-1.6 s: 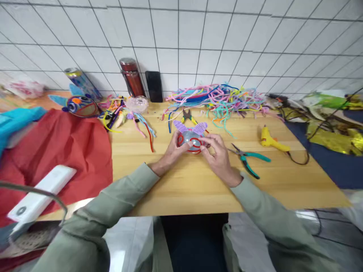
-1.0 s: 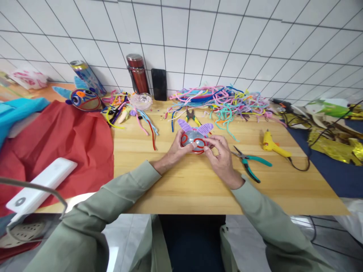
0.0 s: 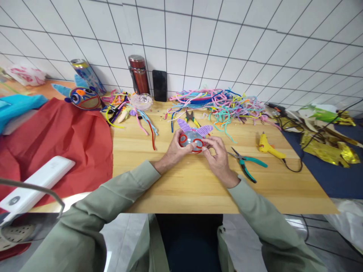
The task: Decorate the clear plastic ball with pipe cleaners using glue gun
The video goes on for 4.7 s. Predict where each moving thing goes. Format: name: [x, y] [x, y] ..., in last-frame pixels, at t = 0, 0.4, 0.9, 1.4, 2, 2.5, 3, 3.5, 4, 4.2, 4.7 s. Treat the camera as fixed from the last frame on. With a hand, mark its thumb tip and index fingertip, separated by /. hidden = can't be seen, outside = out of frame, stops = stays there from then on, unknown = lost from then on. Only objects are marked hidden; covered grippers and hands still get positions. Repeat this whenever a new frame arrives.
clear plastic ball decorated with pipe cleaners: [192, 141] [194, 141] [197, 142] [201, 142] [201, 144] [200, 146] [197, 146] [196, 146] [197, 147] [197, 147] [195, 144]
yellow glue gun: [268, 147] [268, 147] [268, 147] [268, 147] [268, 147] [268, 147] [268, 147] [268, 147] [267, 146] [266, 146] [261, 136]
left hand: [197, 143]/[188, 132] [197, 143]/[190, 133] [197, 143]/[193, 132] [203, 146]/[200, 138] [202, 147]/[195, 128] [205, 155]/[201, 142] [201, 157]/[202, 139] [199, 156]/[198, 138] [200, 156]/[198, 138] [201, 156]/[200, 138] [199, 152]/[194, 134]
right hand: [202, 146]/[199, 141] [202, 147]/[200, 139] [202, 145]/[203, 132] [206, 145]/[203, 135] [204, 148]/[202, 136] [201, 152]/[200, 137] [201, 152]/[199, 136] [205, 148]/[200, 133] [258, 136]/[257, 129] [273, 148]/[272, 141] [254, 139]/[257, 138]

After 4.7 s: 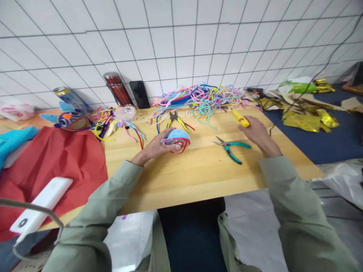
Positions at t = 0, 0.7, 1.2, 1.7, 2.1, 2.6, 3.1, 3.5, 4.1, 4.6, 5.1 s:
yellow glue gun: [242, 120] [203, 138] [200, 140] stops
left hand: [182, 147]/[178, 131] [177, 143]/[172, 129] stops
right hand: [236, 124]/[239, 123] [198, 145]/[198, 147] [195, 147]/[199, 148] stops

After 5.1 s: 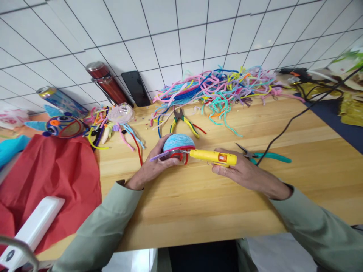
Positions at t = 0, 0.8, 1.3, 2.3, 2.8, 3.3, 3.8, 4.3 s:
yellow glue gun: [214, 157] [216, 157] [268, 118] [279, 127] stops
right hand: [208, 166]/[214, 167] [209, 168]/[213, 166] [262, 133]/[259, 125] [182, 159]/[191, 136] [183, 159]/[189, 138] stops

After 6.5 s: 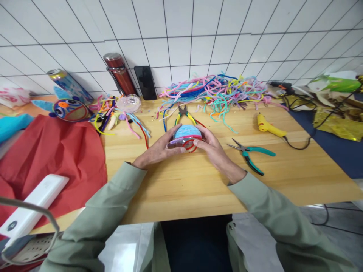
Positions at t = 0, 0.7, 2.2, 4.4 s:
clear plastic ball decorated with pipe cleaners: [187, 138] [188, 136] [213, 122] [211, 122]
left hand: [186, 149]/[184, 124] [188, 145]/[182, 117] [222, 125]/[204, 116] unknown
right hand: [191, 140]/[192, 126] [194, 138]/[194, 124] [229, 125]/[223, 119] [221, 126]/[221, 113]

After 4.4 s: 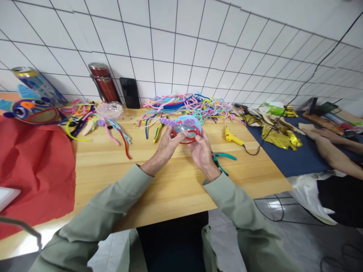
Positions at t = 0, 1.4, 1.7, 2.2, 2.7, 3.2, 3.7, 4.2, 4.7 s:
right hand: [194, 135]/[195, 124] [183, 143]/[190, 126] [187, 141]/[192, 126] [200, 136]/[205, 123] [194, 137]/[198, 123] [194, 137]/[197, 127] [194, 136]/[193, 130] [193, 138]/[190, 133] [192, 138]/[189, 133]

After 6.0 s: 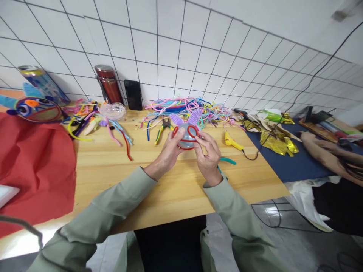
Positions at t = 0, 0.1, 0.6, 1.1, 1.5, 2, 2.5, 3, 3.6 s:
left hand: [186, 127]/[188, 128] [184, 126]/[187, 129] [187, 128]/[185, 130] [187, 128]/[184, 130] [186, 128]/[181, 129] [189, 131]/[183, 129] [188, 131]/[182, 130] [188, 132]/[182, 131] [188, 132]/[180, 129]

